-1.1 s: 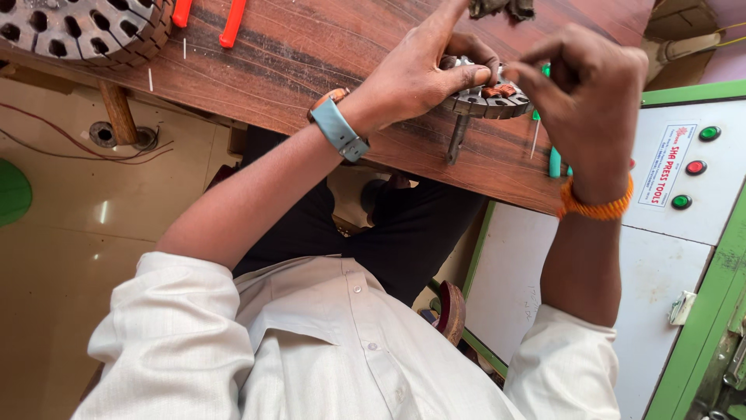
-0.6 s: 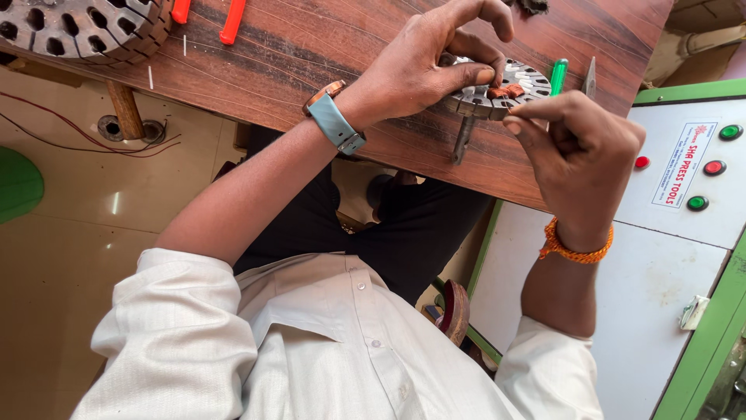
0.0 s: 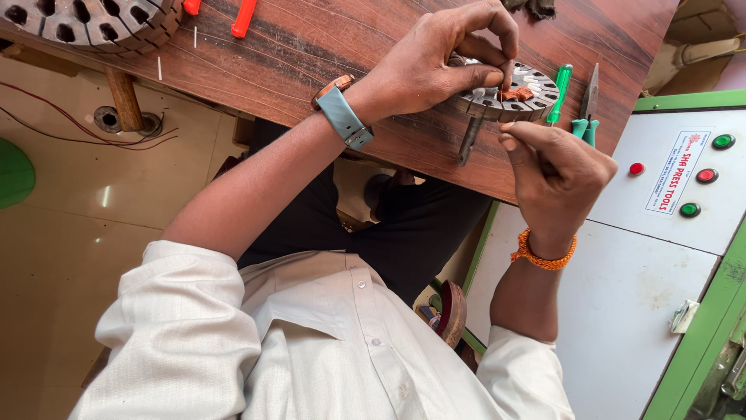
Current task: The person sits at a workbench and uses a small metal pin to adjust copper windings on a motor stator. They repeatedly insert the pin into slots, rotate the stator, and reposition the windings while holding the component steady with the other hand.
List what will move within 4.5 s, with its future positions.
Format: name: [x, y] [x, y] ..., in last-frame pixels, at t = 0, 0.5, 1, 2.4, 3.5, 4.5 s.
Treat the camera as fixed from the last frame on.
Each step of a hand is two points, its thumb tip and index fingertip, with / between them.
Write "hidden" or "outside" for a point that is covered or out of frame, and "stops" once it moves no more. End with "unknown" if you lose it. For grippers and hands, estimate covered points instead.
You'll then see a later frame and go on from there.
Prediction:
thin copper wire strand: [502, 114] [518, 107] [533, 101] [513, 99] hidden hidden
left hand: [499, 82]/[507, 52] [483, 112]/[507, 71] [478, 116]/[500, 80] [507, 73]/outside [478, 109]/[509, 71] [488, 117]/[507, 76]
right hand: [504, 131]/[511, 126] [501, 154]/[498, 146] [543, 103]/[552, 101] [521, 93]/[537, 91] [518, 150]/[518, 154] [536, 40]/[541, 40]

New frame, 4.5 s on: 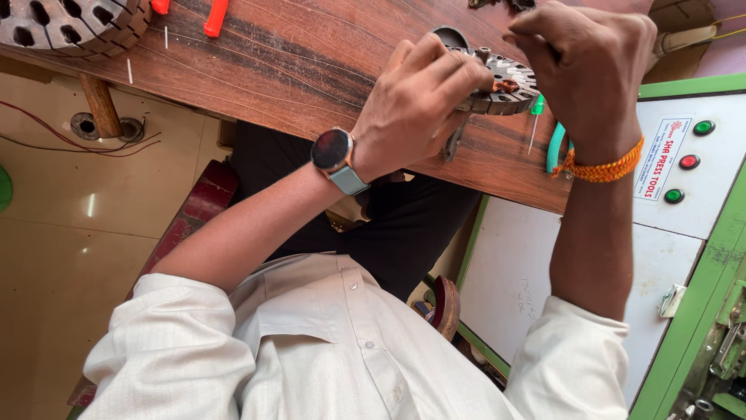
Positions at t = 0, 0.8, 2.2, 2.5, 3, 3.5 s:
thin copper wire strand: hidden [487, 107] [522, 79] [514, 87] [502, 99] [490, 111]
left hand: [474, 112]/[491, 69] [481, 75]/[510, 14] [467, 112]/[491, 74] [469, 107]/[491, 76] [494, 71]/outside [480, 80]/[490, 49]
right hand: [519, 32]/[524, 32] [493, 114]/[503, 113] [533, 72]/[542, 80] [524, 26]/[533, 31] [519, 42]/[539, 44] [491, 122]/[503, 124]

